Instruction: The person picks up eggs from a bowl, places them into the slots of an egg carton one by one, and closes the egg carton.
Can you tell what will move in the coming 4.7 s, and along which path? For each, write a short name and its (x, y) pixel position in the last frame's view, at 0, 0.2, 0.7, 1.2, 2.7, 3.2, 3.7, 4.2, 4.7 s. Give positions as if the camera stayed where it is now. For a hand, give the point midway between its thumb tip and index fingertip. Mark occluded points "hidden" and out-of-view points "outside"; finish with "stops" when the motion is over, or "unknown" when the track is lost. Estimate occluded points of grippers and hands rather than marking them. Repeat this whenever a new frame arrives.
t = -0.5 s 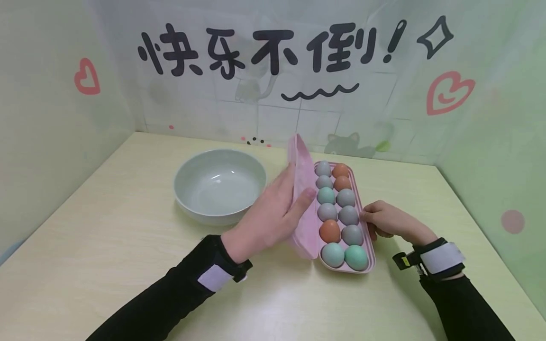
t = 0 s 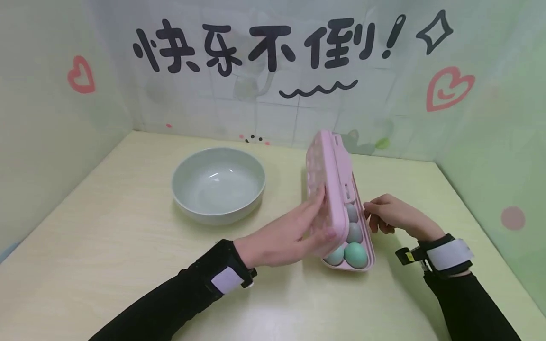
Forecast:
left hand: (324, 206) (331, 221) (331, 234) (331, 241) (334, 243) (337, 227) (337, 227) unknown
right hand: (358, 213) (364, 198) (362, 181) (358, 190) (352, 197) (354, 201) stops

